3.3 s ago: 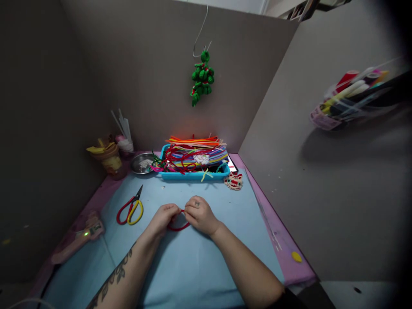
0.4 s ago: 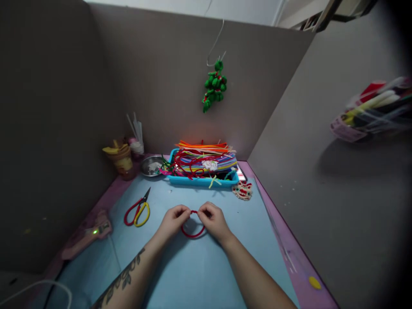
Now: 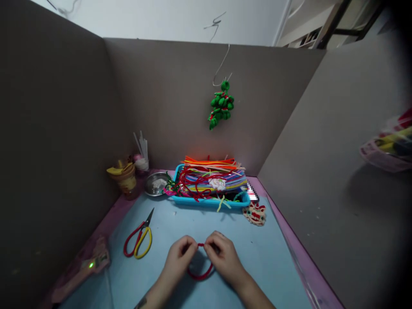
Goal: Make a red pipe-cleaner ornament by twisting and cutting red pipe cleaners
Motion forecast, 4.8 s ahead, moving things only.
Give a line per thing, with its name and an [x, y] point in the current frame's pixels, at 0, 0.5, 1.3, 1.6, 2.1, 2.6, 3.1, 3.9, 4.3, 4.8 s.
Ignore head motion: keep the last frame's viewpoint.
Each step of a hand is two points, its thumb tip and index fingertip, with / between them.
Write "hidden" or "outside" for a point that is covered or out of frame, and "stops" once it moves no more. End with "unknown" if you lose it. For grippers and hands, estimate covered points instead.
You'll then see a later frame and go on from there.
left hand: [200, 243]/[195, 252] [199, 239]/[196, 251] [197, 241]/[195, 250] [196, 240]/[193, 245] [195, 233]/[198, 237] [199, 241]/[196, 246] [196, 239]/[195, 245] [196, 246]/[197, 250] [196, 252]/[195, 256] [197, 245]/[198, 249]
right hand: [207, 244]/[207, 251] [207, 244]/[207, 248] [205, 246]/[204, 253] [204, 245]/[201, 246] [204, 243]/[203, 246] [207, 234]/[202, 237] [207, 238]/[207, 241] [201, 245]/[199, 248] [203, 251]/[199, 252] [203, 247]/[203, 247]

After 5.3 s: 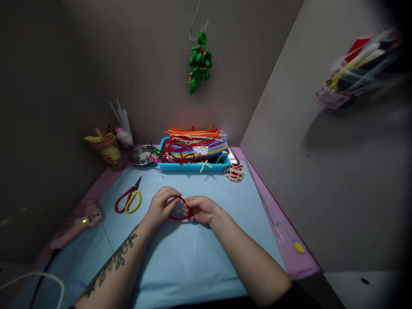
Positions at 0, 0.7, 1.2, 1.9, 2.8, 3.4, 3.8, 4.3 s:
red pipe-cleaner ring: [179, 208] [178, 209] [178, 206] [177, 199] [181, 215] [179, 207] [186, 210] [183, 197]
left hand: [178, 199]/[180, 200] [176, 200]/[177, 204] [173, 193]/[174, 197] [170, 192]/[170, 196] [182, 200]/[179, 206] [176, 195]/[175, 201] [177, 194]/[174, 202] [175, 190]/[174, 196]
right hand: [186, 207]/[187, 208] [186, 199]/[184, 202] [183, 197]/[182, 198] [184, 193]/[186, 192] [183, 198]/[181, 202] [184, 195]/[183, 194] [184, 196]/[185, 199] [190, 186]/[187, 187]

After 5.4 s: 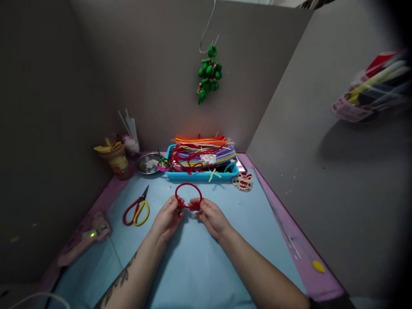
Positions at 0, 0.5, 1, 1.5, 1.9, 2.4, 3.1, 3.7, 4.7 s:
red pipe-cleaner ring: [189, 196] [195, 199] [192, 199] [193, 216] [193, 208] [192, 196] [191, 221] [191, 221] [190, 211]
left hand: [181, 197]/[179, 200] [188, 205]/[187, 209] [183, 200]/[182, 204] [184, 203]/[184, 212] [183, 201]/[182, 208] [180, 196]/[185, 197] [182, 206]/[183, 197] [192, 236]/[189, 206] [180, 227]/[183, 206]
right hand: [200, 200]/[193, 203] [202, 200]/[200, 205] [205, 196]/[200, 198] [200, 200]/[201, 211] [208, 192]/[197, 204] [200, 200]/[199, 204] [206, 199]/[204, 196] [196, 232]/[190, 208] [235, 205]/[231, 199]

